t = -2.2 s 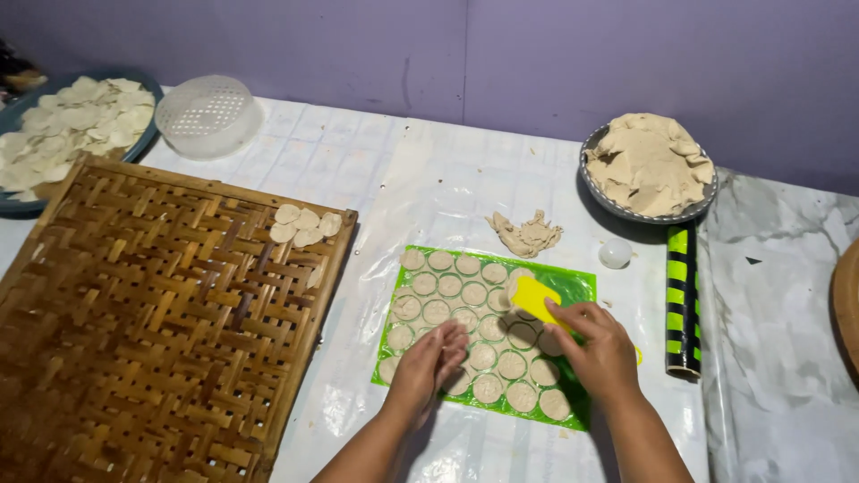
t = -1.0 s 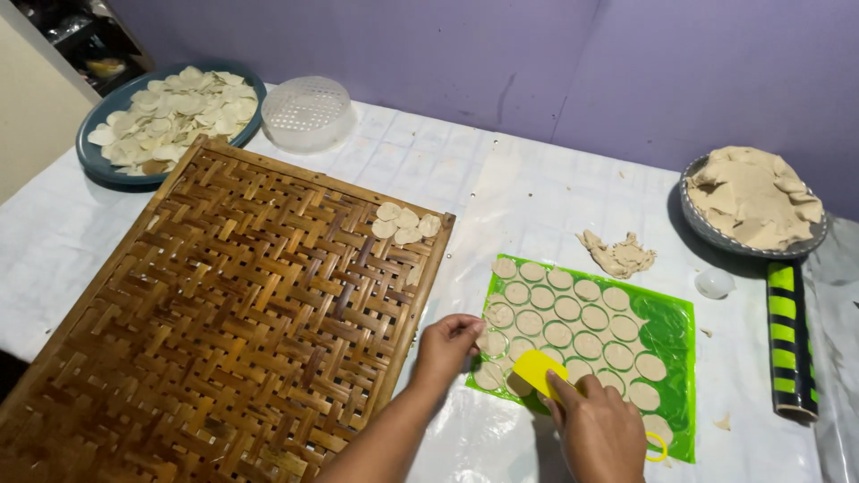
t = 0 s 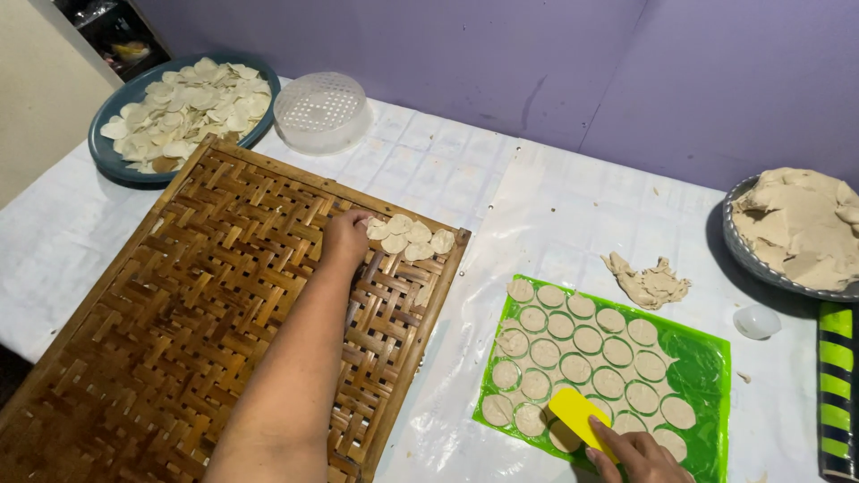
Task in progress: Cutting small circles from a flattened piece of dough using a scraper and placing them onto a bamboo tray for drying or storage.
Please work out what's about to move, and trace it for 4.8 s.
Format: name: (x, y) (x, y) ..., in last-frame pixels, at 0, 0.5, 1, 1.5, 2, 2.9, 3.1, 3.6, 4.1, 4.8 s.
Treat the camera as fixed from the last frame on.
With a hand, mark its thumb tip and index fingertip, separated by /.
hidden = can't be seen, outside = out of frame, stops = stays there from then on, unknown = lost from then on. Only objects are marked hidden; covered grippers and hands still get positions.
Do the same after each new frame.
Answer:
yellow plastic spatula: (592, 427) (592, 427) (602, 441) outside (746, 475) (671, 454) (650, 448) (616, 441) (609, 432) (621, 440)
small dough circle: (678, 412) (678, 412) (678, 412) (678, 412) (678, 412) (602, 405) (577, 394) (466, 324) (406, 267) (401, 257)
left hand: (367, 219)/(370, 216) (379, 250)/(376, 215) (373, 255)/(353, 205) (469, 311)/(464, 264) (565, 441)/(585, 403) (586, 384)/(603, 399) (578, 392)/(576, 389) (474, 334)/(473, 329) (403, 269)/(398, 261) (403, 265)/(390, 243)
right hand: (593, 450)/(596, 416) (592, 451)/(599, 418) (598, 468)/(603, 429) outside outside/(746, 468) (664, 482)/(671, 446) (642, 475)/(646, 437) (614, 468)/(624, 438) (608, 459)/(620, 430) (616, 465)/(629, 436)

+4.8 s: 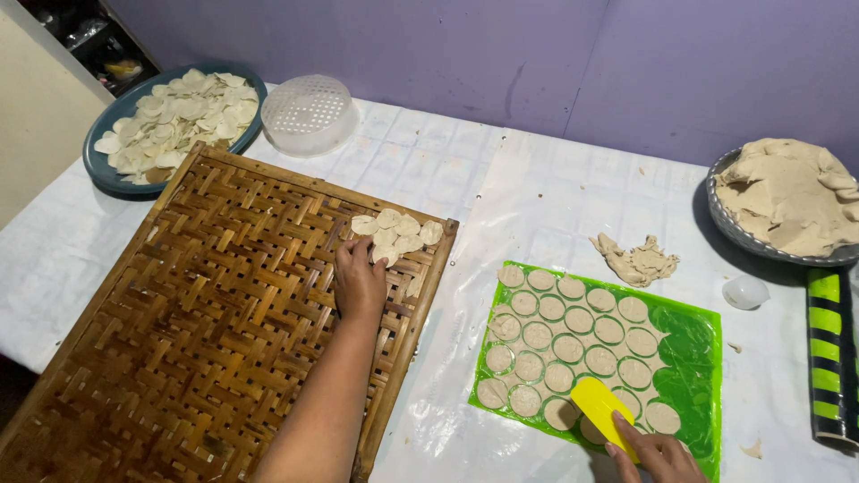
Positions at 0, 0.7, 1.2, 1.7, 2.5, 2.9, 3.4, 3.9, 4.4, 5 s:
yellow plastic spatula: (613, 421) (732, 461) outside outside outside outside outside outside outside outside
left hand: (385, 262)/(370, 241) (378, 260)/(378, 254) (445, 307)/(432, 278) (505, 356)/(501, 324) (514, 383)/(514, 349) (518, 386)/(517, 352) (566, 417)/(577, 408) (570, 431)/(580, 421) (565, 427)/(573, 418) (586, 445)/(593, 433)
right hand: (610, 447)/(620, 417) outside/(739, 464) outside outside outside outside outside outside outside outside

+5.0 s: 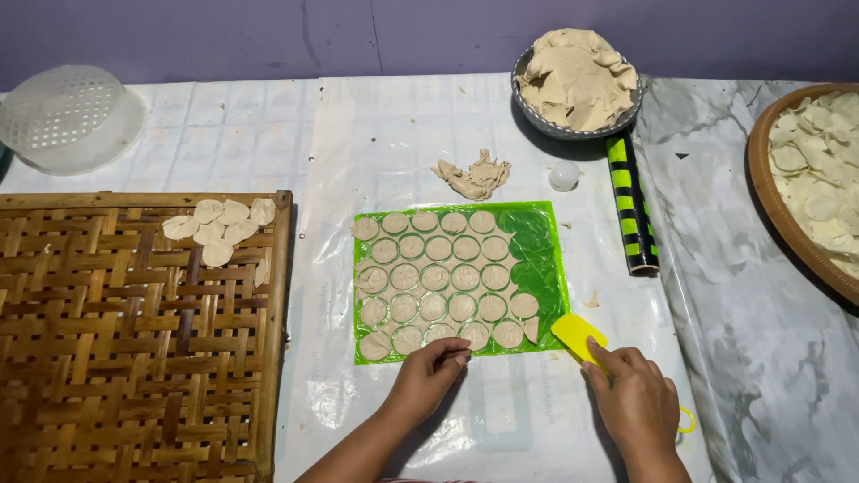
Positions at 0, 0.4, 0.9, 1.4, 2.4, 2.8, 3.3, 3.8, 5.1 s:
yellow plastic spatula: (591, 349) (585, 342) (585, 342) (585, 342) (585, 342) (585, 342) (585, 342) (586, 339) (577, 334)
small dough circle: (532, 329) (532, 329) (528, 329) (496, 353) (206, 274) (186, 253) stops
left hand: (461, 360)/(467, 347) (466, 366)/(470, 348) (460, 365)/(465, 347) (477, 326)/(496, 328) (212, 276)/(204, 272) (197, 257)/(186, 253) (179, 261)/(172, 250) (241, 269)/(223, 248) (417, 340)/(417, 313)
right hand: (585, 369)/(590, 346) (538, 349)/(553, 324) (533, 337)/(535, 332) (518, 343)/(505, 343) (523, 350)/(530, 310) (536, 346)/(542, 309) (556, 349)/(566, 311) (601, 372)/(613, 338) (574, 358)/(576, 331)

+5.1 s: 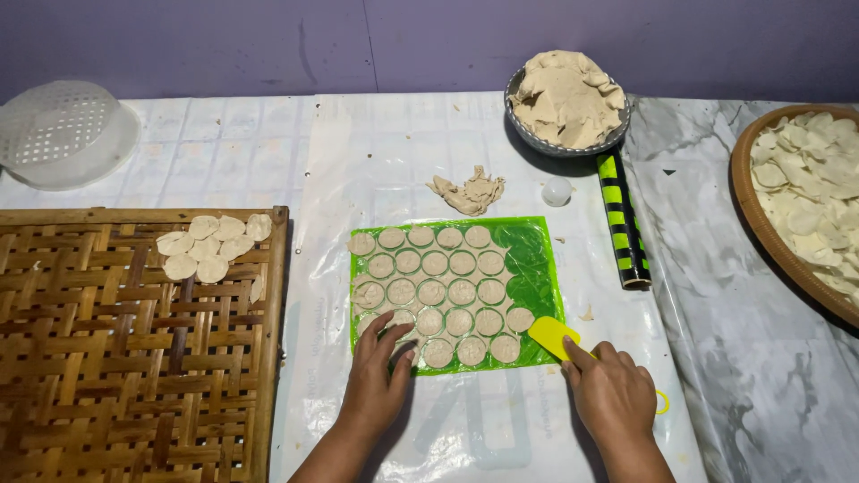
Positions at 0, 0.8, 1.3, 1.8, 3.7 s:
yellow plastic spatula: (566, 347) (553, 334) (500, 361) (467, 357) hidden
small dough circle: (519, 319) (517, 316) (471, 340) (428, 328) (154, 271)
left hand: (409, 354)/(409, 326) (411, 352)/(415, 326) (440, 322)/(470, 331) (418, 325)/(419, 321) (142, 280)/(147, 263)
right hand: (565, 369)/(567, 342) (565, 355)/(560, 328) (530, 378)/(518, 344) (500, 373)/(488, 337) unknown

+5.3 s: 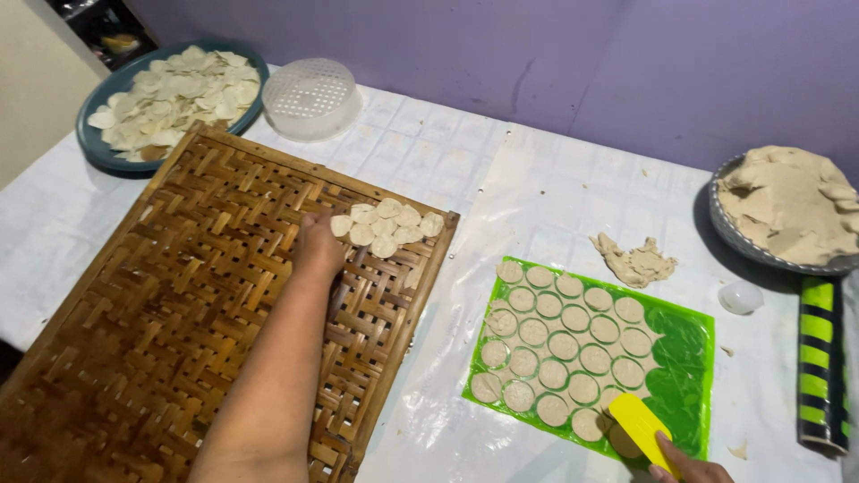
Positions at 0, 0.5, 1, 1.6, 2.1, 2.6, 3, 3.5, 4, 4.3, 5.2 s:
yellow plastic spatula: (648, 435) (706, 455) (676, 430) (705, 400) (729, 382) (698, 358) (715, 299) (685, 293) (696, 359) (685, 350) (709, 348)
small dough scrap: hidden (644, 402) (644, 402) (669, 369) (694, 351) (663, 328) (688, 262) hidden hidden hidden hidden
left hand: (325, 223)/(322, 211) (404, 283)/(392, 241) (478, 368)/(479, 338) (486, 371)/(479, 340) stops
right hand: (654, 461)/(664, 433) (705, 479)/(718, 453) (674, 446)/(683, 426) (701, 421)/(707, 399) (718, 397)/(728, 377) (692, 372)/(700, 351) (706, 315)/(724, 287) (707, 320)/(691, 294) (707, 365)/(708, 367) (694, 353)/(687, 364) (717, 363)/(712, 347)

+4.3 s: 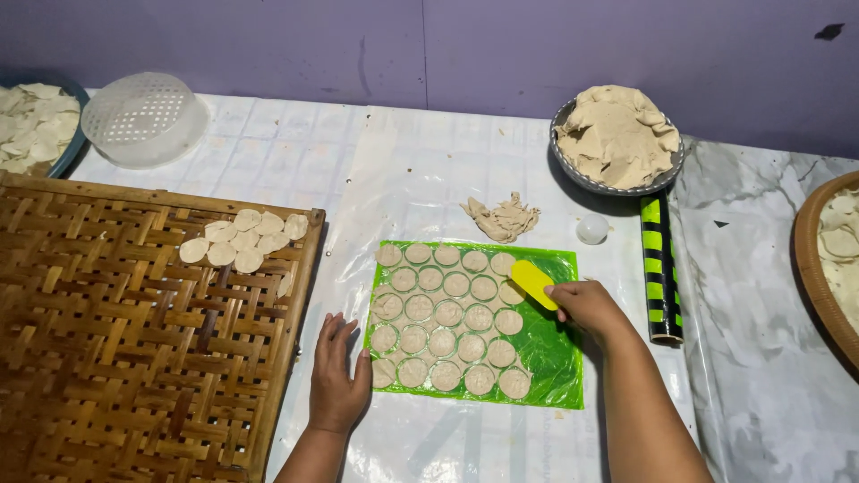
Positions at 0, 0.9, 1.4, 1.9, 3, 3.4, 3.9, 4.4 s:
yellow plastic spatula: (542, 290) (555, 283) (541, 283) (540, 283) (471, 328) (457, 361) (424, 360) (474, 360)
small dough circle: (502, 263) (502, 263) (502, 263) (502, 263) (424, 325) (408, 349) (315, 325) (243, 297)
left hand: (363, 351)/(354, 325) (365, 352)/(355, 325) (365, 353)/(355, 326) (365, 352)/(354, 325) (378, 317)/(414, 323) (394, 346)/(400, 343) (303, 332)/(306, 327) (236, 298)/(235, 293)
right hand: (548, 291)/(547, 301) (562, 294)/(558, 282) (556, 291)/(546, 280) (551, 292)/(544, 280) (492, 342)/(476, 318) (481, 381)/(455, 353) (439, 382)/(429, 356) (494, 376)/(485, 356)

